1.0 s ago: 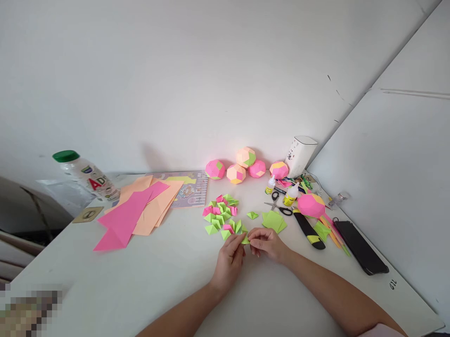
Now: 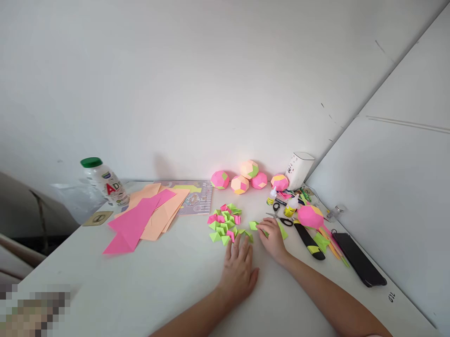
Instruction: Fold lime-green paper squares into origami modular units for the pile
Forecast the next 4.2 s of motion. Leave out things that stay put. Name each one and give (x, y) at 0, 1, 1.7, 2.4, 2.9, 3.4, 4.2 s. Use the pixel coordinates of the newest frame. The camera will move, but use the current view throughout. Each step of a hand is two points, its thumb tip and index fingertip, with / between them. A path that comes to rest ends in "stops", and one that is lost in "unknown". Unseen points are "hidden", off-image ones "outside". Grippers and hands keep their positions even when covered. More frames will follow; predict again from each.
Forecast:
lime-green folded origami unit: (253, 226) (257, 225) (245, 241) (244, 248) (256, 220) (251, 226) (248, 231)
left hand: (258, 270)/(257, 247) (261, 275)/(265, 255) (245, 244)/(247, 250) (252, 249)/(246, 258) (251, 251)/(246, 267) (252, 255)/(248, 266) (249, 258)/(253, 262)
right hand: (259, 229)/(253, 229) (263, 222)/(257, 222) (248, 239)/(247, 237) (249, 245)/(246, 243) (259, 222)/(257, 221) (256, 227)/(252, 223) (252, 236)/(251, 239)

